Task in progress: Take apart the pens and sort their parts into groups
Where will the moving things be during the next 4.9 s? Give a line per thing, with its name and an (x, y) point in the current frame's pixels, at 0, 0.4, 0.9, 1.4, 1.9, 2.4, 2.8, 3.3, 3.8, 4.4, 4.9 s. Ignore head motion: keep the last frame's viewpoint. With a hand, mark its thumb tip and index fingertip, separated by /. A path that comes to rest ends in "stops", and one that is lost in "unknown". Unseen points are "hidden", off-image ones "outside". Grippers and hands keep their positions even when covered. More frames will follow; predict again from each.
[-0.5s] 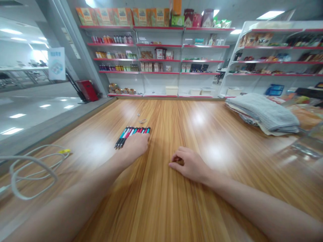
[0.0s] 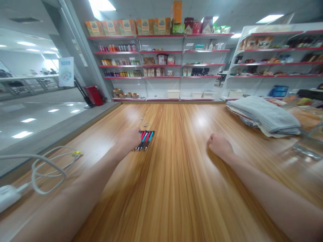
teal click pen: (149, 141) (150, 138) (154, 137) (153, 133) (152, 140) stops
teal pen barrel: (126, 140) (126, 140) (126, 140) (126, 140) (129, 132) (129, 124) (179, 154) (174, 145) (175, 152) stops
black pen grip: hidden hidden hidden hidden hidden hidden hidden (182, 144) (179, 153) stops
left hand: (141, 134)/(140, 134) (147, 133)/(146, 134) (153, 141)/(149, 141) (153, 140)/(149, 141) (131, 134)/(125, 137) (133, 128)/(129, 129) (173, 165)/(180, 164) (167, 148)/(174, 139) (173, 156)/(173, 155) (172, 154)/(171, 158) (172, 156)/(175, 157)
right hand: (212, 141)/(211, 141) (182, 160)/(182, 161) (177, 191)/(177, 190) (186, 151)/(184, 151) (185, 154)/(183, 154) (183, 150)/(182, 151) (187, 150)/(183, 147) (188, 143)/(185, 144) (183, 151)/(187, 161) stops

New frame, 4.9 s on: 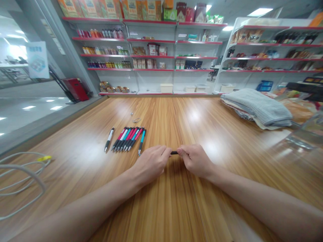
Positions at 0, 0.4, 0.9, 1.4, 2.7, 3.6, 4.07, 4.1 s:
small metal pen tip: hidden hidden hidden (183, 139) (180, 133) stops
right hand: (179, 150)/(184, 160) (179, 151)/(184, 160) (179, 151)/(183, 158) (184, 139)/(182, 138) (183, 134)/(179, 133) stops

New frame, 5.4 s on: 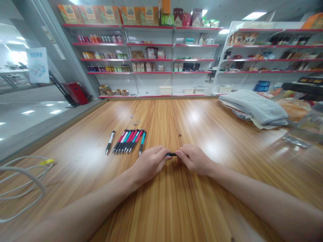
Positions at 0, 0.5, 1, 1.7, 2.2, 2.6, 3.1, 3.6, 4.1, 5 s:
black pen grip: (173, 155) (172, 153) (174, 155) (173, 155) (174, 154) (176, 154) (178, 151) (189, 140) (183, 148) (185, 151)
left hand: (170, 157)/(168, 158) (169, 158)/(167, 159) (170, 159)/(171, 157) (171, 159)/(171, 158) (170, 158)/(171, 158) (170, 158)/(172, 157) (170, 157)/(164, 161) stops
right hand: (178, 152)/(181, 161) (178, 154)/(179, 156) (179, 154)/(179, 153) (178, 155)/(176, 145) (179, 154)/(176, 142) (179, 154)/(175, 147) (183, 152)/(178, 151) (186, 142)/(185, 142) (187, 146)/(181, 147) (188, 148)/(182, 151)

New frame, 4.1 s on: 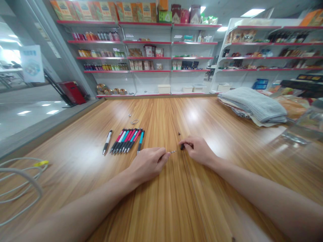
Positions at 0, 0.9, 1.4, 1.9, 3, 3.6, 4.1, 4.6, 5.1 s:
white ink refill: (172, 153) (172, 152) (173, 153) (174, 147) (173, 143) stops
small pen spring: (174, 152) (174, 152) (175, 153) (181, 142) (181, 137) stops
right hand: (187, 145)/(180, 146) (188, 147)/(182, 150) (183, 151)/(178, 147) (184, 140)/(183, 143) (183, 139)/(180, 139) stops

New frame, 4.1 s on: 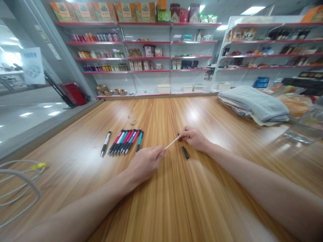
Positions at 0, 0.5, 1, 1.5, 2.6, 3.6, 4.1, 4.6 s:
black pen grip: (185, 153) (185, 153) (185, 153) (185, 153) (185, 153) (185, 159) (182, 158) (181, 158)
white ink refill: (172, 143) (172, 143) (172, 143) (171, 142) (171, 142) (171, 143) (174, 144) (186, 144)
left hand: (164, 152)/(159, 159) (164, 152)/(159, 159) (164, 152)/(159, 159) (164, 152)/(159, 159) (164, 152)/(159, 159) (164, 152)/(158, 159) (166, 154)/(160, 161) (171, 163)/(178, 156)
right hand: (182, 138)/(178, 140) (182, 138)/(178, 140) (182, 138)/(178, 140) (181, 138)/(176, 137) (182, 138)/(178, 139) (189, 156)/(183, 157) (178, 148)/(174, 144) (184, 132)/(186, 140)

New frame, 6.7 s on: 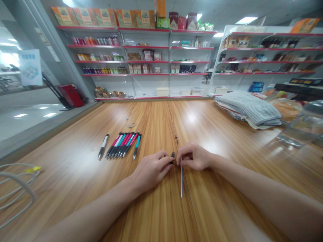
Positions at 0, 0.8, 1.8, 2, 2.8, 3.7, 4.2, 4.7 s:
teal pen barrel: hidden (174, 181) (178, 190) (178, 190) (173, 181) (174, 176) (168, 164) (168, 165)
black pen grip: (173, 157) (180, 155) stops
white ink refill: (182, 180) (182, 180) (188, 188) stops
left hand: (171, 166)/(175, 162) (180, 188)/(186, 188) (186, 198)/(191, 196) (186, 198)/(192, 196) (181, 189)/(187, 186) (181, 182)/(188, 169) (173, 165)/(179, 162) (173, 166)/(179, 162)
right hand: (181, 163)/(178, 165) (183, 151)/(178, 154) (185, 152)/(178, 154) (184, 149)/(177, 144) (179, 143)/(178, 141) (180, 141)/(178, 140) (180, 142)/(177, 139) (180, 141)/(176, 143)

